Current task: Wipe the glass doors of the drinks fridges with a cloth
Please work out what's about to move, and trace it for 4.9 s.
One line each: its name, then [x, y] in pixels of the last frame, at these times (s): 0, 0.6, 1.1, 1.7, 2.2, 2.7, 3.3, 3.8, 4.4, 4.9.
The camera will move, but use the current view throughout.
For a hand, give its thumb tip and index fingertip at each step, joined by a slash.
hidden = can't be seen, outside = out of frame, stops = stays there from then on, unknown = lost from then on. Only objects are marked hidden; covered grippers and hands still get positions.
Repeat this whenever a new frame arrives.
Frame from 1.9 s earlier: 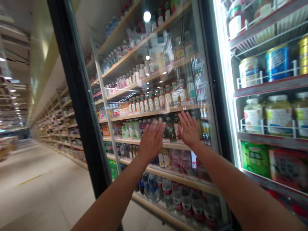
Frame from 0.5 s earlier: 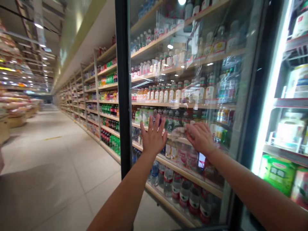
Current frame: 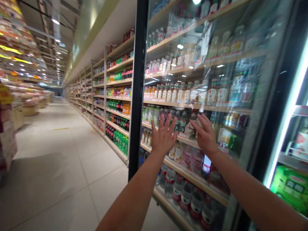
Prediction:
crumpled off-white cloth: [193, 128] [196, 121] [198, 116] [188, 128] [190, 120] [190, 122] [210, 121] [204, 129] [192, 125] [207, 114]
right hand: [197, 132]/[187, 126] [194, 127]/[192, 119] [197, 125]/[193, 113] [187, 131]/[179, 125] [192, 126]/[183, 121] [193, 129]/[185, 121] [207, 125]/[203, 115] [201, 134]/[194, 125] [193, 134]/[184, 127] [207, 123]/[200, 113]

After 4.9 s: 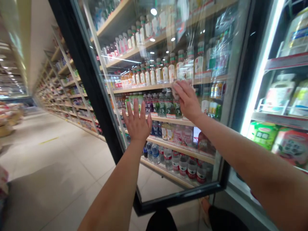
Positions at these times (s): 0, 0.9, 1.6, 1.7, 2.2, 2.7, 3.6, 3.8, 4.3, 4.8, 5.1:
crumpled off-white cloth: [179, 90] [175, 99] [184, 92] [184, 96] [185, 103] [188, 102] [184, 96] [199, 79] [200, 84] [198, 91] [198, 93]
right hand: [181, 100]/[171, 91] [173, 106]/[164, 99] [183, 102]/[174, 95] [185, 104]/[176, 97] [186, 107]/[177, 100] [191, 104]/[181, 98] [188, 100]/[180, 90] [197, 85]/[201, 72] [197, 93]/[202, 80] [197, 98]/[200, 83] [196, 100]/[200, 85]

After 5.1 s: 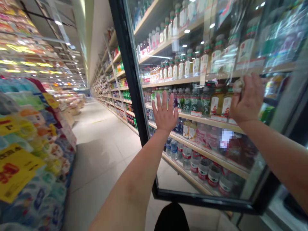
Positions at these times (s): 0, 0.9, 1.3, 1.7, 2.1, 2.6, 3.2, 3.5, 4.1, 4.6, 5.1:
crumpled off-white cloth: [242, 86] [209, 86] [209, 88] [210, 88] [210, 90] [209, 94] [204, 108] [208, 87] [240, 105] [236, 79] [175, 95]
right hand: [236, 95]/[247, 75] [206, 95]/[205, 77] [207, 97]/[205, 79] [208, 98]/[206, 81] [208, 100]/[206, 82] [206, 104]/[203, 89] [205, 116]/[193, 109] [206, 99]/[202, 81] [235, 111]/[243, 93] [231, 88]/[242, 67] [175, 103]/[172, 86]

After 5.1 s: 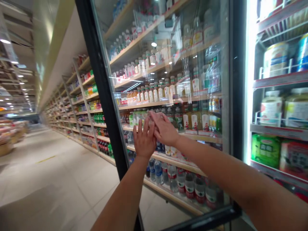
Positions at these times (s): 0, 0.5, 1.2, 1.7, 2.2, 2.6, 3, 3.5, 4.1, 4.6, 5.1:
crumpled off-white cloth: [153, 119] [155, 121] [146, 96] [150, 110] [137, 99] [143, 106] [148, 113] [147, 109] [159, 118] [159, 113] [154, 103]
left hand: [154, 132]/[154, 121] [154, 124]/[155, 118] [150, 104]/[152, 92] [148, 111]/[153, 102] [143, 110]/[145, 99] [143, 111]/[146, 99] [146, 117]/[153, 107] [146, 115]/[153, 105] [155, 120]/[163, 111] [156, 118]/[165, 108] [152, 110]/[155, 94]
right hand: [154, 126]/[149, 113] [198, 106]/[199, 95] [197, 108]/[200, 96] [198, 108]/[200, 96] [198, 108]/[201, 96] [199, 109]/[201, 96] [199, 109]/[201, 96] [199, 109]/[201, 97] [198, 109]/[201, 97] [198, 109]/[200, 97] [181, 108]/[176, 99]

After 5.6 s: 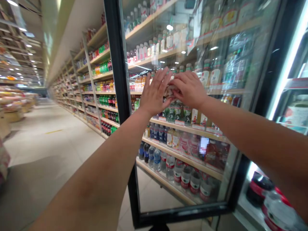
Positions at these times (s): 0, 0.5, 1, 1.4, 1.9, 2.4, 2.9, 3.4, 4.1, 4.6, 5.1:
crumpled off-white cloth: [169, 92] [192, 84] [198, 73] [210, 69] [202, 75] [195, 79] [192, 83] [201, 80] [196, 83] [193, 86] [202, 82]
right hand: [174, 89]/[171, 83] [193, 89]/[192, 77] [197, 83]/[195, 70] [208, 77]/[210, 64] [199, 84]/[200, 71] [199, 88]/[195, 75] [197, 92]/[193, 78] [202, 88]/[201, 74] [199, 92]/[195, 78] [193, 96]/[190, 82] [201, 89]/[199, 77]

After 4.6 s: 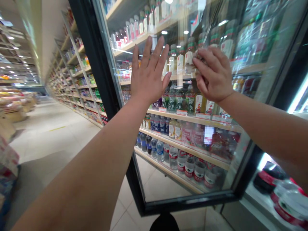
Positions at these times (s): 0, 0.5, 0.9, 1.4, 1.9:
crumpled off-white cloth: [200, 60] [213, 52] [214, 52] [204, 58] [198, 66]
left hand: [173, 74]/[169, 45] [171, 74]/[169, 46] [172, 74]/[173, 43] stops
right hand: [200, 75]/[197, 54] [211, 64]/[209, 46] [212, 64]/[210, 46] [205, 71]/[202, 54] [203, 73]/[200, 57]

